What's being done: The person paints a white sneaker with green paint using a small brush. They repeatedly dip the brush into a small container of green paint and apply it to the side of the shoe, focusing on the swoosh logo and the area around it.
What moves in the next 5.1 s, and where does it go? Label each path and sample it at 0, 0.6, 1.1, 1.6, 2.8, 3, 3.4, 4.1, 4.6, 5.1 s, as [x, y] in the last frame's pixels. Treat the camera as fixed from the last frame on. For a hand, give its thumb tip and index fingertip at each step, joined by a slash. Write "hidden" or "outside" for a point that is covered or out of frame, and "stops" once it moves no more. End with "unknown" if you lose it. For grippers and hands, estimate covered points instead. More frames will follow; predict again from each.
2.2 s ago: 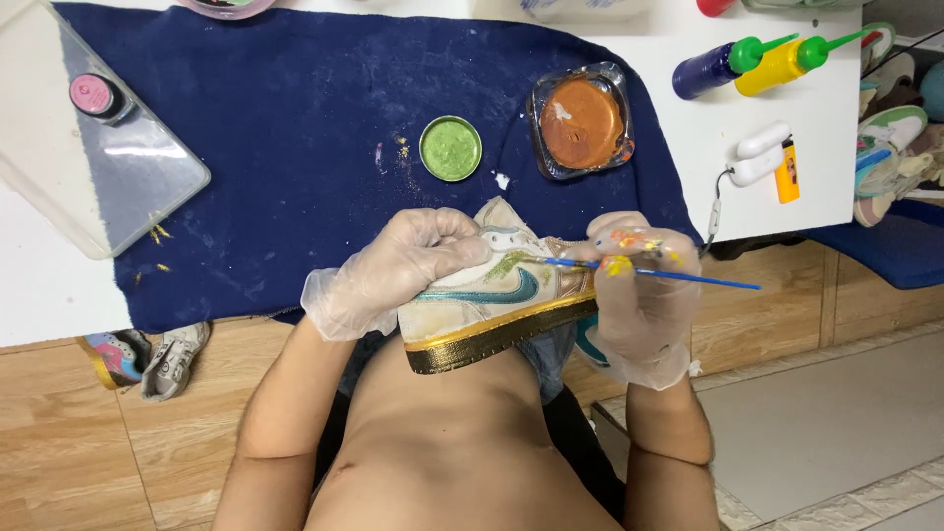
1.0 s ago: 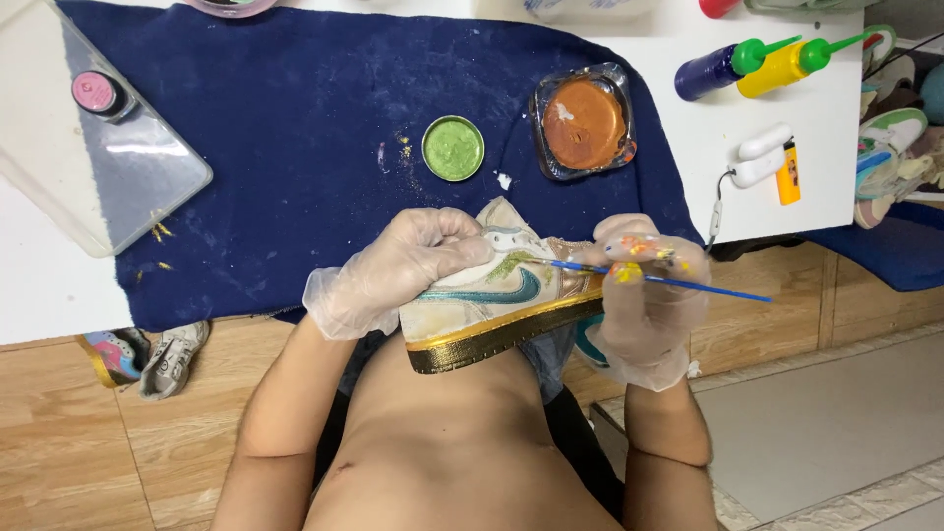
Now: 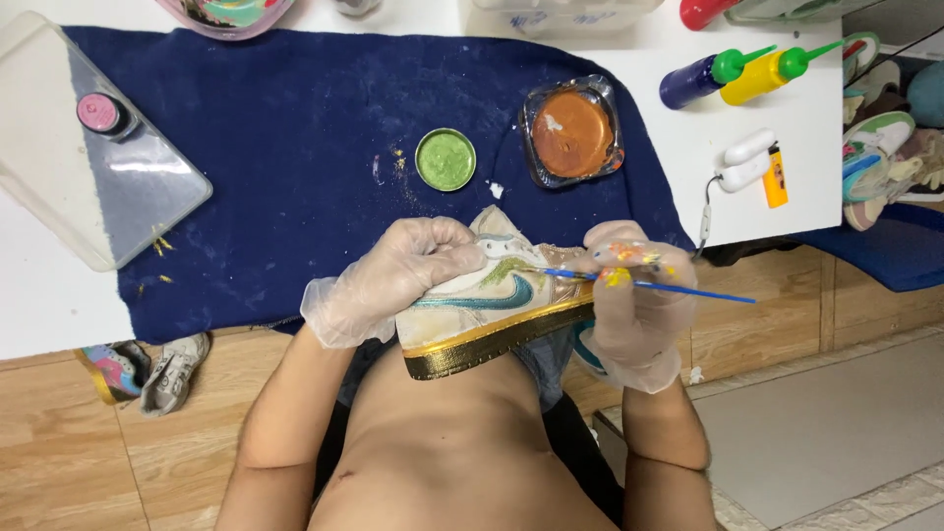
thin blue paintbrush: [634, 282] [619, 290] [628, 291] [622, 291] [626, 296] [632, 287] [623, 305] [614, 309] [627, 300] [622, 305]
right hand: [596, 266]/[604, 261] [579, 276]/[595, 262] [594, 276]/[611, 264] [586, 277]/[600, 269] [596, 282]/[615, 275] [593, 269]/[613, 266] [583, 285]/[601, 273] [575, 286]/[591, 280] [586, 271]/[589, 272] [596, 283]/[601, 276]

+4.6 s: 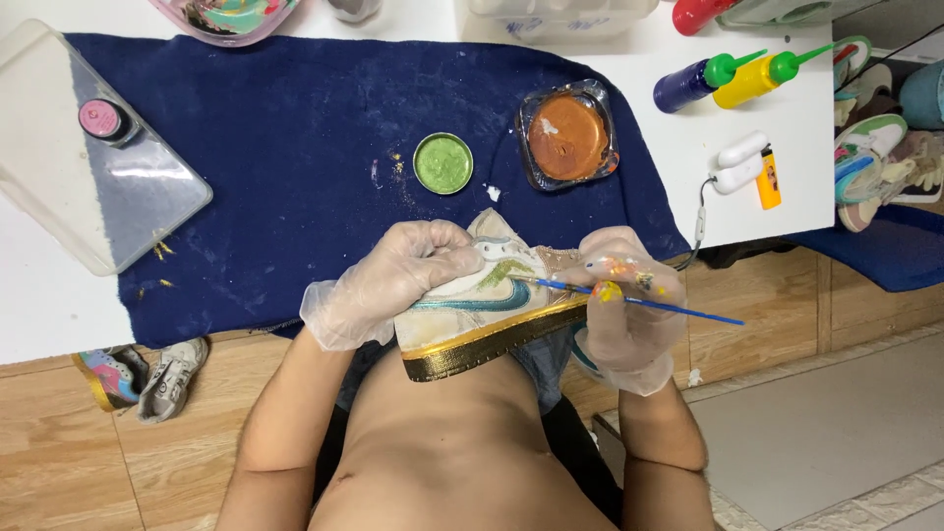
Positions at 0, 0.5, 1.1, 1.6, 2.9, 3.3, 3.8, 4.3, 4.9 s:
thin blue paintbrush: [624, 298] [619, 303] [628, 304] [641, 291] [508, 181] [513, 180] [588, 202] [628, 303] [621, 298]
right hand: [583, 270]/[586, 271] [593, 281]/[598, 275] [598, 283]/[596, 272] [616, 273]/[606, 266] [482, 171]/[492, 179] [490, 174]/[497, 179] [544, 200]/[546, 194] [609, 291]/[613, 285] [569, 292]/[597, 288]

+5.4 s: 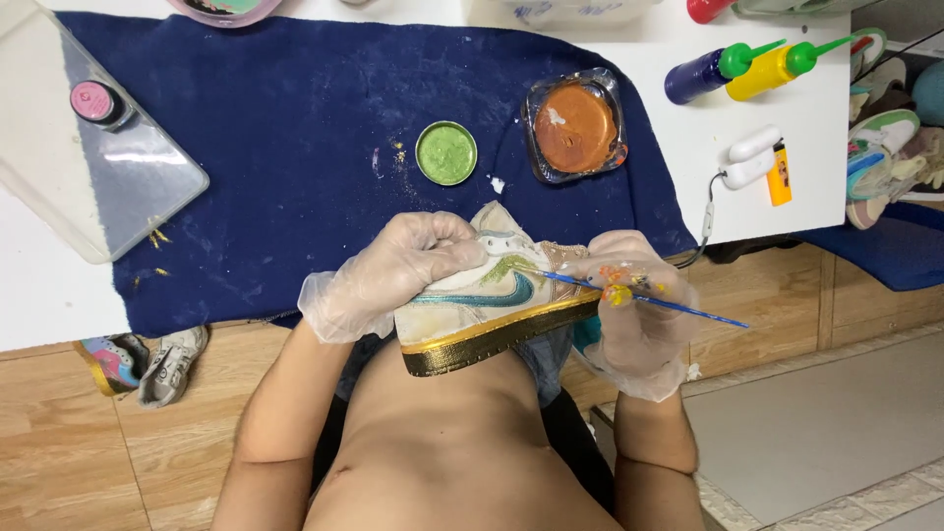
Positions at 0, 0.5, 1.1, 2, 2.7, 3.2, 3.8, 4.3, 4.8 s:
right hand: [583, 297]/[616, 285] [600, 286]/[630, 279] [603, 290]/[618, 282] [595, 284]/[618, 279] [586, 288]/[606, 281] [594, 289]/[612, 277] [600, 276]/[624, 272] stops

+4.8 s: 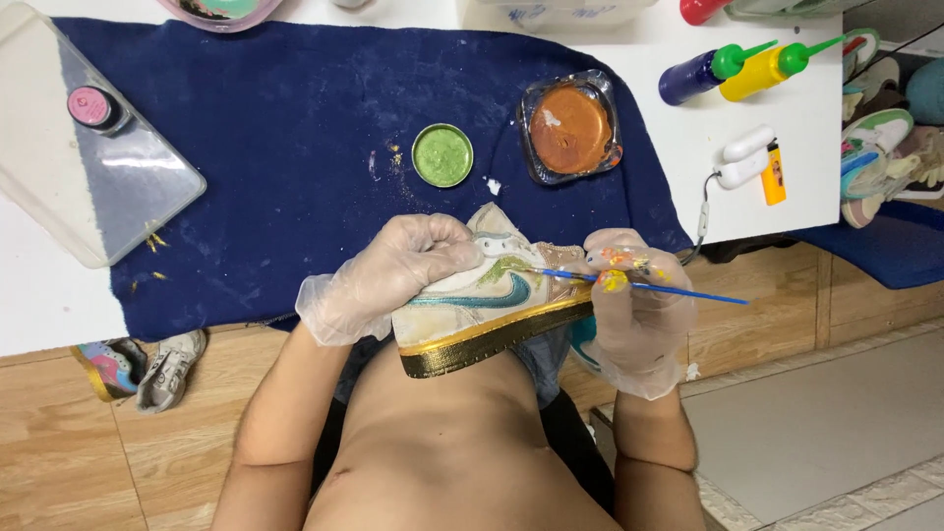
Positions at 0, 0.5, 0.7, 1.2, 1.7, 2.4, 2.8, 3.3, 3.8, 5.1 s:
thin blue paintbrush: [630, 285] [636, 283] [639, 278] [641, 262] [504, 167] [514, 166] [520, 160] [513, 160] [510, 164] [603, 273]
left hand: [482, 259]/[477, 262] [480, 253]/[478, 257] [477, 251]/[476, 255] [458, 261]/[469, 247] [441, 249]/[464, 252] [437, 262]/[465, 250] [438, 263]/[467, 254] [440, 263]/[467, 255] [435, 254]/[463, 250] [434, 254]/[465, 252]
right hand: [598, 272]/[610, 266] [610, 267]/[612, 267] [609, 262]/[622, 263] [619, 249]/[625, 250] [473, 167]/[486, 163] [482, 163]/[493, 164] [493, 155]/[507, 172] [484, 157]/[497, 164] [483, 156]/[495, 167] [566, 269]/[563, 276]

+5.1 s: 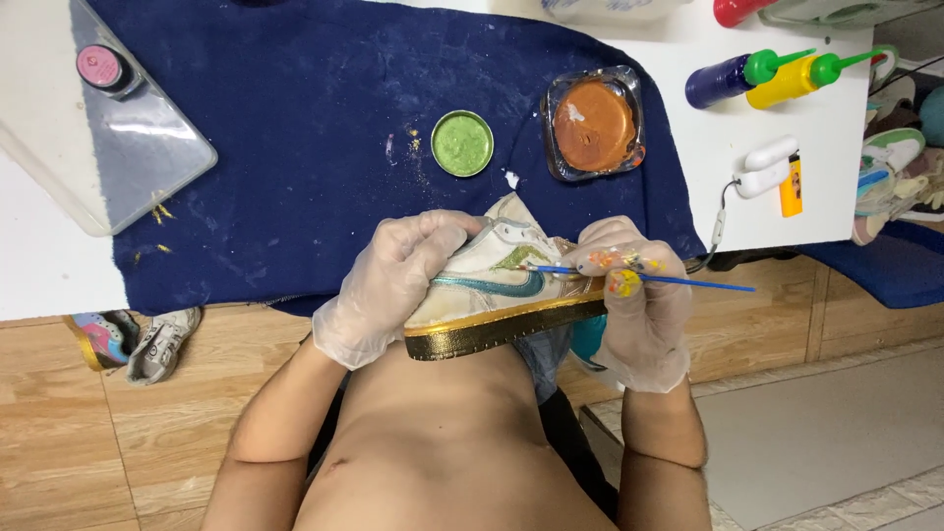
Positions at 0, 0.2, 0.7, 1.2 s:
thin blue paintbrush: [634, 277] [637, 282] [625, 293] [621, 293]
right hand: [598, 271]/[591, 277] [599, 264]/[585, 268] [614, 271]/[589, 283] [589, 290]/[578, 286]

